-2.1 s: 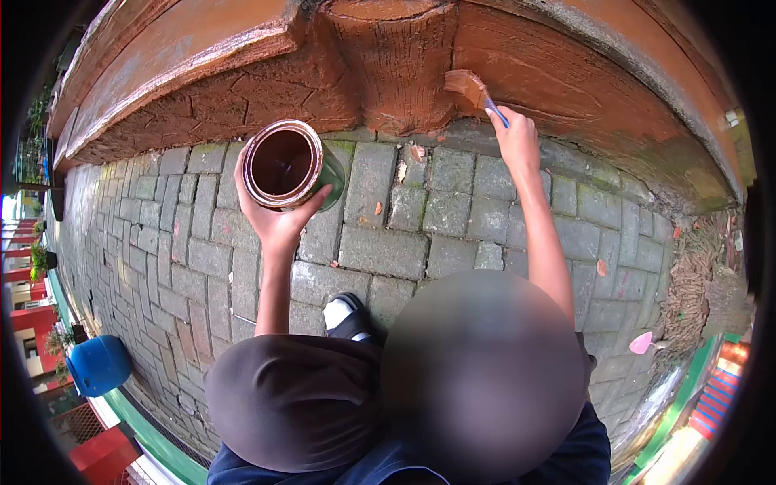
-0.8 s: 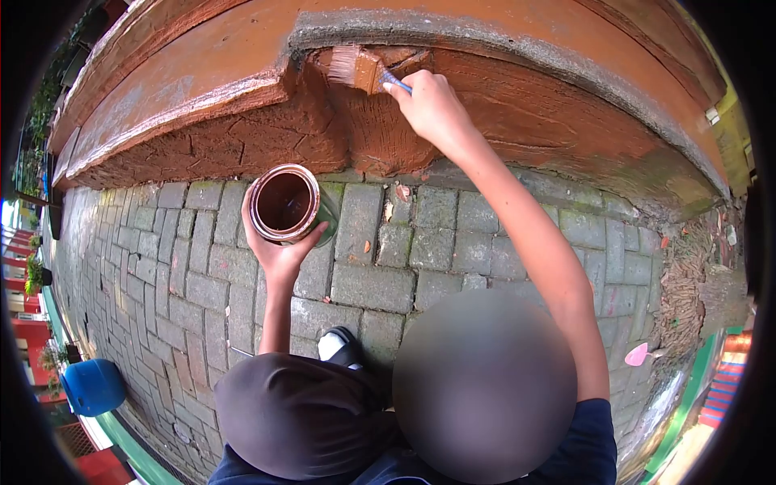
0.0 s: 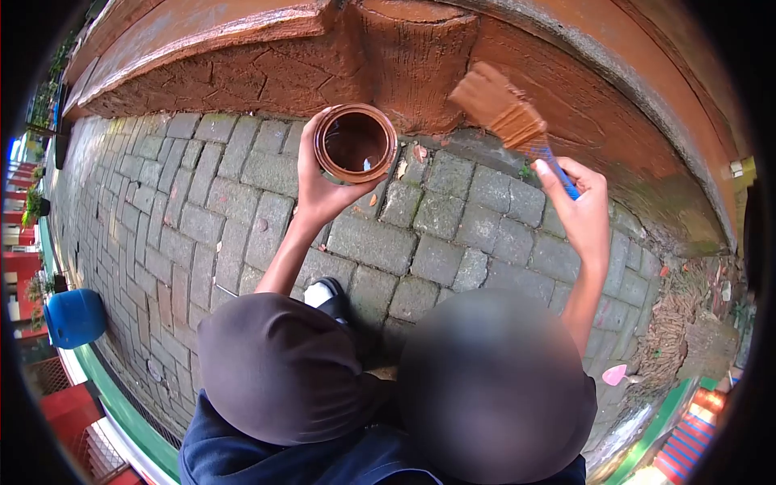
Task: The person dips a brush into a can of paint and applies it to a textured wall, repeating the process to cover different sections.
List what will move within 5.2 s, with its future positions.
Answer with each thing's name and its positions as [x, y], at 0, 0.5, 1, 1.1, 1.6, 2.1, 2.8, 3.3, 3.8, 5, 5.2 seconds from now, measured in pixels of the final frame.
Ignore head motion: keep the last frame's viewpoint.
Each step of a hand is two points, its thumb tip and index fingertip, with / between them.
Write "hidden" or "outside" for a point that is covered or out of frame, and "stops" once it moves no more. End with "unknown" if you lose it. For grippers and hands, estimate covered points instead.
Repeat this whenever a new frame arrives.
green can of brown paint: [355, 144] [375, 166] [382, 186] [383, 187] [392, 202] [398, 188] [404, 188] [402, 185] [411, 174] [430, 168] [431, 176]
paintbrush with blue handle: [519, 126] [437, 168] [405, 171] [404, 188] [413, 196] [414, 199] [418, 201] [408, 198] [419, 188] [443, 169] [448, 184]
left hand: [382, 174]/[325, 108] [394, 194]/[355, 127] [394, 213]/[367, 147] [393, 215]/[369, 150] [402, 231]/[384, 164] [417, 222]/[383, 146] [416, 218]/[392, 150] [410, 209]/[392, 143] [424, 206]/[400, 133] [447, 207]/[415, 124] [444, 209]/[417, 133]
right hand: [546, 158]/[540, 169] [483, 197]/[477, 168] [448, 194]/[454, 185] [445, 205]/[452, 193] [447, 203]/[440, 191] [446, 205]/[445, 203] [451, 223]/[448, 220] [440, 211]/[437, 210] [452, 204]/[454, 203] [488, 188]/[476, 177] [495, 207]/[487, 196]

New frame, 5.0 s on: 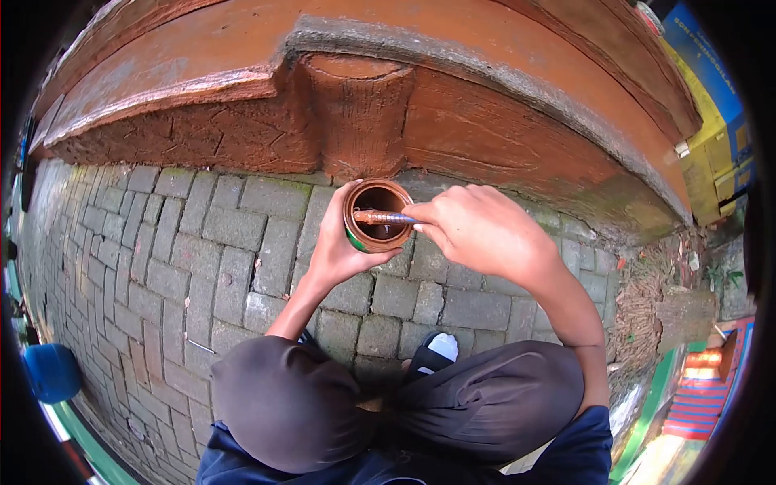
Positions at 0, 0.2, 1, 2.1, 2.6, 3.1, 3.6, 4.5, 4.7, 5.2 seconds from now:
green can of brown paint: [377, 217] [379, 223] [364, 228] [444, 179] [537, 181] [549, 224] [545, 213] [549, 214] [540, 215] [501, 205]
paintbrush with blue handle: [388, 218] [394, 231] [401, 211] [505, 141] [600, 146] [612, 202] [591, 186] [608, 183] [590, 189] [550, 177]
left hand: [396, 249]/[360, 179] [394, 251]/[364, 186] [380, 251]/[348, 191] [466, 208]/[443, 113] [547, 218]/[530, 132] [553, 257]/[546, 167] [560, 237]/[551, 157] [568, 231]/[553, 170] [560, 224]/[543, 176] [520, 211]/[494, 171]
right hand: [428, 230]/[417, 222] [435, 246]/[428, 237] [435, 215]/[445, 203] [541, 162]/[547, 174] [620, 174]/[612, 181] [633, 215]/[628, 198] [610, 203]/[609, 210] [628, 202]/[624, 210] [606, 196]/[606, 201] [562, 192]/[561, 192]

